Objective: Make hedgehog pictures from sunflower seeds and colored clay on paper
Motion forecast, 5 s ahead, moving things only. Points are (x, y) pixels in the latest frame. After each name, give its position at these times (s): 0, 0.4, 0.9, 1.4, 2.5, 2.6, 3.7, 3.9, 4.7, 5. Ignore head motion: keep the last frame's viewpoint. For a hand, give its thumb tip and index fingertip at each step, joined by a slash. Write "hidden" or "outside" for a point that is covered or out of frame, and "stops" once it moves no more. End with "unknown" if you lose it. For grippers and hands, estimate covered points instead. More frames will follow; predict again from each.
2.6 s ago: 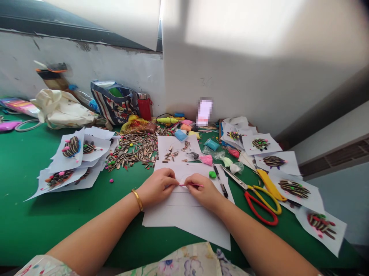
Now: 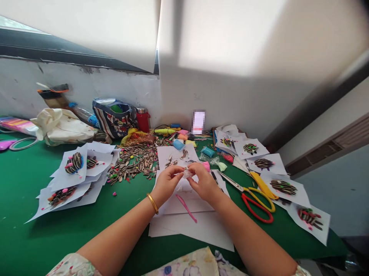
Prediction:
small bag of white clay: (187, 174) (186, 174) (186, 175) (189, 177) (213, 165) (215, 164) (221, 167) stops
left hand: (183, 173)/(185, 172) (182, 174)/(182, 175) (182, 174)/(182, 174) (186, 181)/(187, 180) (177, 182)/(182, 180) (177, 184)/(181, 183) (180, 187)/(179, 181) (180, 188)/(178, 182) (178, 183)/(180, 179) (177, 181)/(180, 177)
right hand: (190, 178)/(187, 172) (187, 179)/(189, 172) (191, 177)/(189, 177) (192, 177)/(188, 178) (216, 165)/(214, 167) (219, 166)/(217, 167) (201, 180)/(196, 180) (197, 185)/(193, 186) (200, 181)/(198, 183) (193, 172)/(191, 169)

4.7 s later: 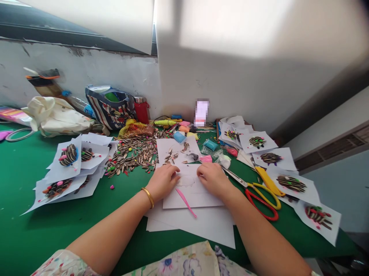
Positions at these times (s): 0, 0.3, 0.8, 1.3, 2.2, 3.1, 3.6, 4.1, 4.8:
small bag of black clay: (194, 157) (195, 157) (182, 162) (192, 170) (185, 175) stops
left hand: (178, 177)/(180, 173) (177, 175)/(179, 171) (177, 167)/(176, 165) (184, 173)/(182, 170) (182, 175)/(184, 176) (181, 174)/(183, 176) (182, 176)/(185, 176) (182, 175)/(185, 174) (183, 175)/(182, 174)
right hand: (201, 175)/(199, 177) (193, 165)/(192, 162) (192, 173)/(185, 167) (189, 175)/(189, 160) (188, 176)/(181, 166) stops

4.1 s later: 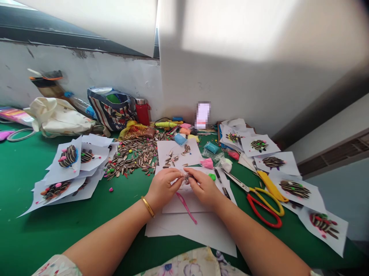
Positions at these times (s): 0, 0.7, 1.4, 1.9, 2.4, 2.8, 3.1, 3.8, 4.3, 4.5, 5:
small bag of black clay: (186, 179) (188, 179) (187, 181) (187, 181) (190, 177) (189, 179) (190, 178) (188, 177) (188, 176) (190, 173) (201, 164)
left hand: (182, 178)/(186, 177) (184, 179)/(183, 178) (184, 180)/(187, 180) (185, 180)/(187, 181) (183, 180)/(186, 176) (184, 180)/(186, 181) (184, 181)/(187, 181) (183, 180)/(186, 179) (181, 176)/(182, 175) (179, 171)/(182, 168) (179, 168)/(180, 164)
right hand: (190, 180)/(183, 169) (191, 179)/(184, 169) (189, 180)/(181, 170) (188, 180)/(180, 169) (190, 181)/(186, 166) (189, 182)/(183, 168) (190, 180)/(184, 167) (190, 179)/(184, 168) (191, 177)/(186, 167) (192, 175)/(188, 167) (200, 168)/(197, 160)

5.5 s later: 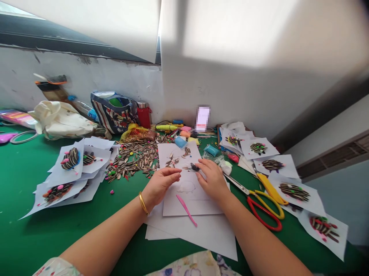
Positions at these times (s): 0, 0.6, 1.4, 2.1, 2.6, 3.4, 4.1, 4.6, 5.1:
left hand: (182, 175)/(181, 171) (182, 174)/(179, 177) (185, 179)/(182, 188) (186, 180)/(181, 184) (185, 180)/(187, 180) (184, 179)/(185, 183) (183, 179)/(185, 179) (185, 181)/(184, 181) (185, 181)/(184, 185)
right hand: (199, 173)/(195, 166) (194, 179)/(188, 173) (191, 186)/(183, 176) (192, 185)/(185, 176) stops

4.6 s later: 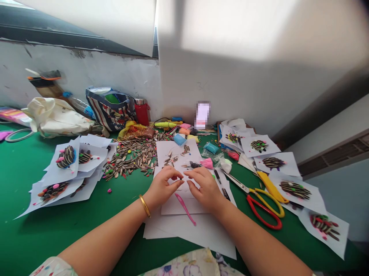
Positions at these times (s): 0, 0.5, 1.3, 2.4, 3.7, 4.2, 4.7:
tiny black clay ball: (182, 179) (183, 179) (183, 182) (179, 185) stops
left hand: (183, 180)/(182, 179) (183, 180)/(183, 183) (186, 182)/(183, 191) (174, 182)/(178, 184) (174, 182)/(178, 184) (176, 180)/(183, 179) (177, 183)/(183, 180)
right hand: (190, 181)/(183, 173) (190, 181)/(183, 174) (186, 183)/(182, 182) (182, 185)/(179, 185) (184, 186)/(178, 186) (201, 172)/(197, 172) (197, 179)/(195, 182)

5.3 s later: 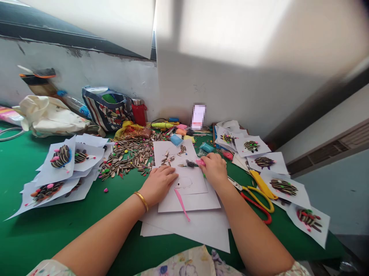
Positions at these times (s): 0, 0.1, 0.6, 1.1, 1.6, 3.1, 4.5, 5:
small bag of pink clay: (201, 163) (201, 163) (192, 170) (182, 179) (181, 181) (183, 181) (201, 161) (202, 160)
left hand: (173, 180)/(180, 177) (173, 180)/(180, 177) (177, 176)/(179, 172) (179, 179)/(181, 176) (179, 180)/(179, 179) (180, 179)/(175, 180) (177, 172)/(174, 176) (175, 170)/(172, 174)
right hand: (201, 164)/(201, 161) (201, 164)/(201, 162) (194, 170)/(194, 171) (185, 180)/(184, 182) (185, 181)/(184, 183) (186, 179)/(185, 181) (200, 167)/(196, 160) (194, 182)/(182, 175)

